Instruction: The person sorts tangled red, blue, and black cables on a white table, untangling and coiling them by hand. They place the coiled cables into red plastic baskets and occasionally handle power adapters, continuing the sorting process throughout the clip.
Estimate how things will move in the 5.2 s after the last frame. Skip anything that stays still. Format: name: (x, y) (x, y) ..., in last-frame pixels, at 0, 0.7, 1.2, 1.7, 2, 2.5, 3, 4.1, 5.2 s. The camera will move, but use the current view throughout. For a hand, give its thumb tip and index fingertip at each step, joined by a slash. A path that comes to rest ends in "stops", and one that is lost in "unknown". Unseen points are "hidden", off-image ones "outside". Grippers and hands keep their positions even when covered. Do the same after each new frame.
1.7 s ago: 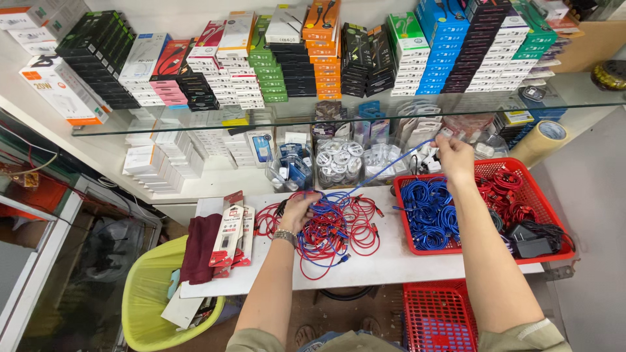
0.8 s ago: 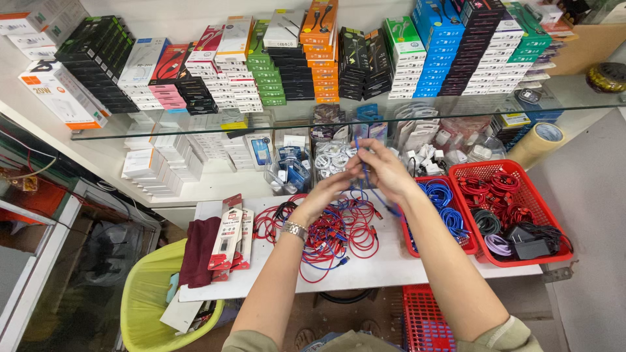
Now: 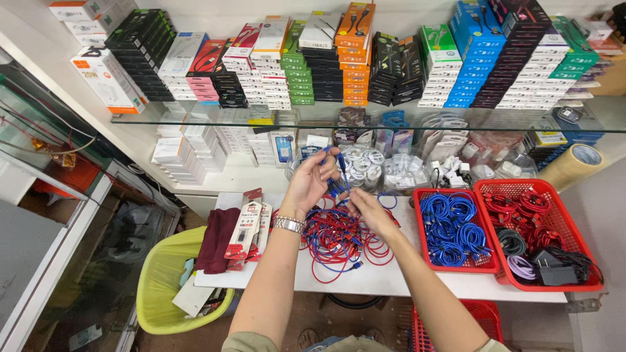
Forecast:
blue charging cable: (343, 178) (330, 180) (369, 159) (375, 172) (381, 150) (369, 191) (385, 178) (360, 202) (364, 186)
left hand: (322, 151)/(337, 155) (336, 153)/(344, 156) (355, 143)/(367, 146) (356, 178)/(351, 189) (366, 130)/(377, 138) (351, 180)/(340, 185) (354, 192)/(351, 205) (360, 196)/(349, 213) (354, 171)/(360, 183)
right hand: (347, 195)/(338, 200) (343, 208)/(334, 216) (378, 174)/(369, 173) (415, 161)/(408, 166) (391, 181)/(382, 187) (404, 194)/(400, 200) (448, 163)/(444, 150) (385, 199)/(382, 200) (376, 202)/(374, 197)

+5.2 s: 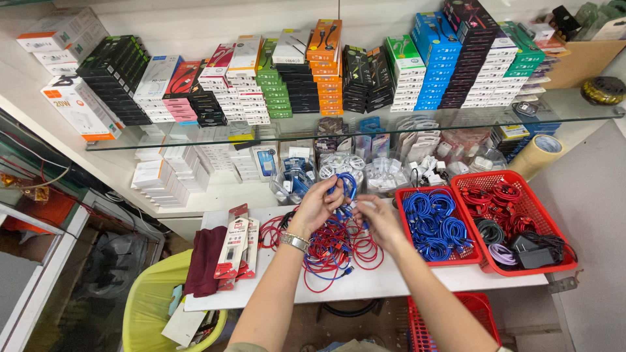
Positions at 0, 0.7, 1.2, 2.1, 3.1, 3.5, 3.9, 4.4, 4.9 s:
blue charging cable: (345, 190) (341, 182) (368, 198) (435, 225) (424, 225) stops
red charging cable: hidden hidden hidden hidden (368, 219) (313, 217) (338, 171) (361, 138) (355, 168)
left hand: (333, 177)/(340, 187) (346, 176)/(353, 175) (364, 187)/(370, 195) (431, 222)/(425, 209) (360, 212)/(358, 209) (299, 201)/(301, 205) (334, 205)/(337, 199) (327, 173)/(333, 178) (345, 177)/(342, 187)
right hand: (359, 205)/(356, 200) (355, 202)/(355, 192) (366, 199)/(363, 184) (446, 229)/(444, 230) (379, 222)/(382, 217) (322, 222)/(324, 223) (345, 131)/(339, 130) (411, 151)/(406, 153) (371, 167)/(367, 166)

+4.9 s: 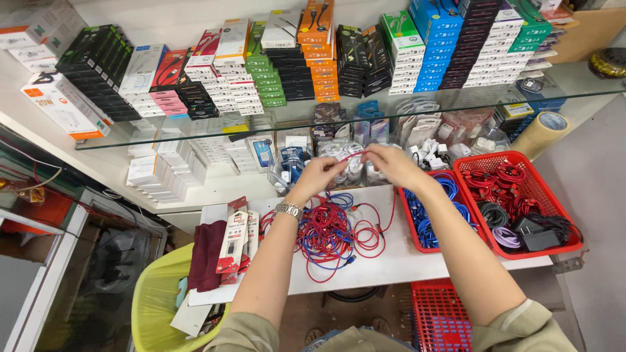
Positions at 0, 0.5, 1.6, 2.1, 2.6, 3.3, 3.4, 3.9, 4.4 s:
red charging cable: (354, 156) (345, 176) (340, 147) (324, 185) (325, 159) (343, 146) (334, 140) (354, 159) (350, 191)
left hand: (344, 166)/(341, 176) (338, 176)/(343, 175) (301, 157)/(310, 166) (305, 163)/(307, 172) (320, 141)/(328, 139) (334, 132)/(346, 133) (344, 138)/(344, 138) (342, 146)/(351, 154) (342, 197)/(326, 204)
right hand: (370, 155)/(366, 154) (351, 167)/(349, 165) (380, 151)/(378, 156) (339, 190)/(335, 193) (333, 200)/(326, 205) (352, 180)/(343, 185) (351, 186)/(339, 190) (367, 176)/(359, 182) (376, 196)/(373, 196)

